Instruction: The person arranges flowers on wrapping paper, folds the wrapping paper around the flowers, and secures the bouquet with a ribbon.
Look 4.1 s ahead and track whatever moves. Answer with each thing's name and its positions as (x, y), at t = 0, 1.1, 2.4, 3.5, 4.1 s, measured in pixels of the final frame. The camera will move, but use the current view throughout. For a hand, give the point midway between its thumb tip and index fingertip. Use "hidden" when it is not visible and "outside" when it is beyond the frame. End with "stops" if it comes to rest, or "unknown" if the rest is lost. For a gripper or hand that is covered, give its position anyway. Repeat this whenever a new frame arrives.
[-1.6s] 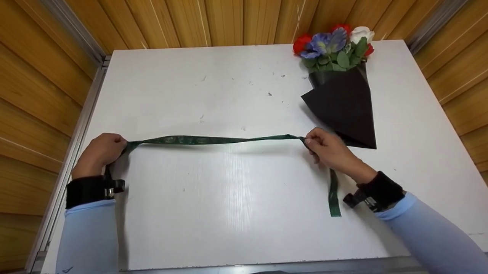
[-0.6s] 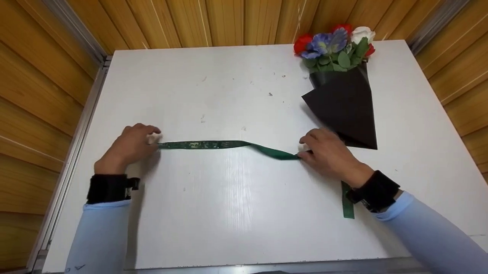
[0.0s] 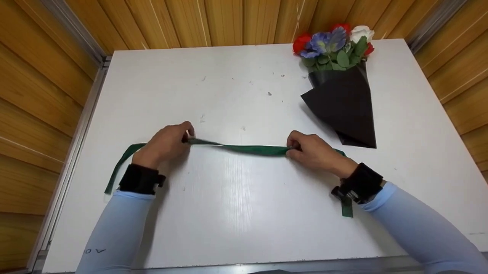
green ribbon: (238, 149) (236, 150) (249, 156) (247, 161) (248, 161)
left hand: (193, 144) (173, 150) (151, 163) (155, 168) (175, 152)
right hand: (293, 154) (296, 152) (370, 159) (353, 157) unknown

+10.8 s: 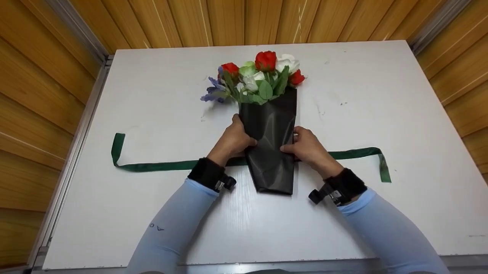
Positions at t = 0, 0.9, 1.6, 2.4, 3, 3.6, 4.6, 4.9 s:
green ribbon: (241, 161) (241, 161) (241, 161) (241, 159) (242, 155) (299, 139) (294, 132) (294, 131)

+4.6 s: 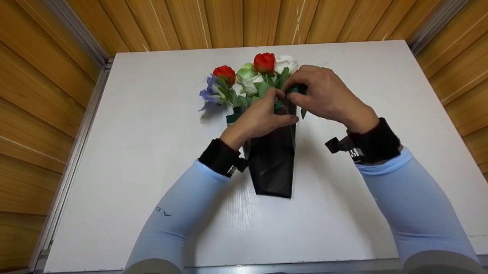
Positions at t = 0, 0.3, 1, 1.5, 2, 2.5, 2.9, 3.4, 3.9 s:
green ribbon: (293, 133) (293, 133) (284, 125) (277, 121) (273, 115) (270, 115) (268, 123) (270, 128) (275, 132)
left hand: (296, 110) (294, 116) (282, 106) (273, 108) (271, 105) (271, 103) (269, 103) (274, 107) (276, 128)
right hand: (293, 95) (287, 85) (280, 106) (279, 110) (275, 115) (275, 112) (279, 122) (289, 128) (290, 126)

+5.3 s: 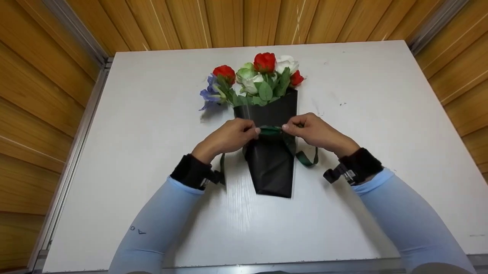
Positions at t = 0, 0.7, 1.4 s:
green ribbon: (271, 132) (268, 147) (266, 152)
left hand: (261, 137) (236, 148) (214, 154)
right hand: (292, 134) (310, 153) (326, 158)

